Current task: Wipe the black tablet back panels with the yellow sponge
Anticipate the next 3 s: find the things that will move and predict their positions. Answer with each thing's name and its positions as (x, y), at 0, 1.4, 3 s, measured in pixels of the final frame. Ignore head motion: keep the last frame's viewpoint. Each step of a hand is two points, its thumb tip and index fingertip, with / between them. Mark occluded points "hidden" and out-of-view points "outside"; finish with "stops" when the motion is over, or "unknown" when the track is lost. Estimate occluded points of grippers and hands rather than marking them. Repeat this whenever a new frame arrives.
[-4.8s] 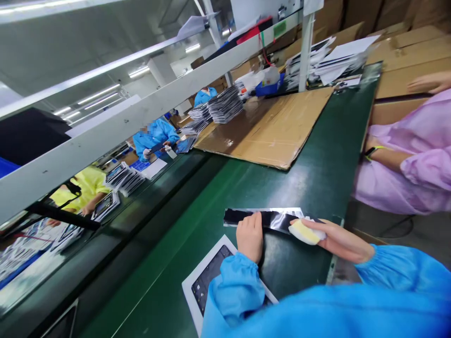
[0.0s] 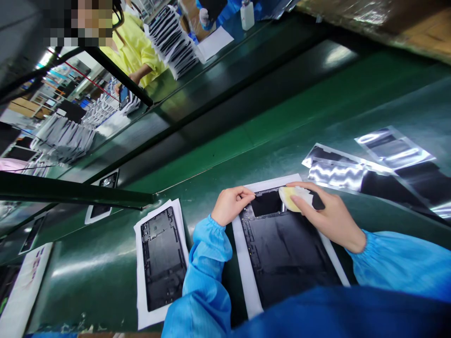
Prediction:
left hand: (252, 197)/(254, 198) (254, 202)/(254, 198) (243, 221)/(257, 206)

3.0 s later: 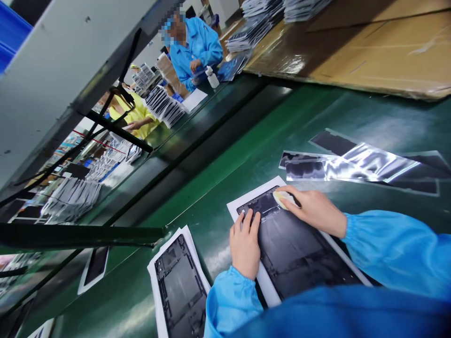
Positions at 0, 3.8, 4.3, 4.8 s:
yellow sponge: (283, 199) hidden hidden (372, 231)
black tablet back panel on white sheet: (180, 289) (200, 272) (268, 231) (280, 237)
left hand: (248, 231)/(257, 214) (177, 290)/(165, 288) (235, 244)/(222, 227) (237, 239)/(229, 218)

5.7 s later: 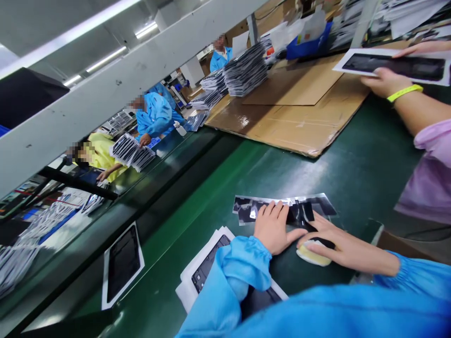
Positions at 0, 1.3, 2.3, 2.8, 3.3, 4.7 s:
yellow sponge: (314, 253) (249, 280) (224, 241) (225, 249) (226, 252) (224, 254)
small black film patch: (302, 214) (198, 285) (195, 271) (198, 270) (198, 268) (193, 270)
left hand: (306, 229)/(287, 204) (216, 287)/(211, 262) (201, 272)/(203, 265) (203, 270)/(206, 264) (205, 270)/(207, 264) (209, 273)/(208, 264)
right hand: (304, 246)/(297, 242) (239, 270)/(235, 267) (216, 243)/(221, 236) (219, 250)/(219, 244) (220, 253)/(221, 245) (220, 254)/(221, 248)

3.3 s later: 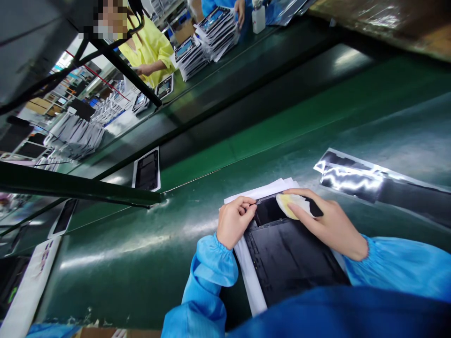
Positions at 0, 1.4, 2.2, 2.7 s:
yellow sponge: (293, 206) (291, 207) (291, 207) (261, 211)
left hand: (252, 208)/(256, 204) (253, 211)/(255, 204) (248, 217)/(254, 208) (242, 231)/(259, 225)
right hand: (289, 204)/(283, 195) (288, 206)/(283, 198) (286, 205)/(282, 198) (261, 207)/(257, 202)

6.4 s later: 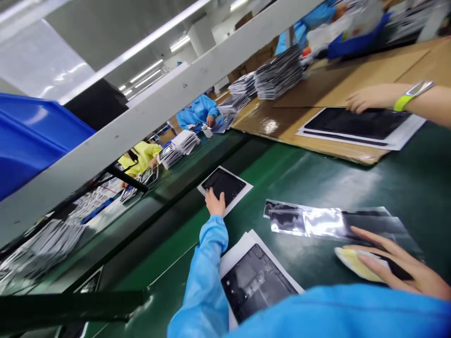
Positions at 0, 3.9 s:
black tablet back panel on white sheet: (224, 186) (196, 211)
left hand: (224, 192)/(221, 189) (235, 274)/(238, 269)

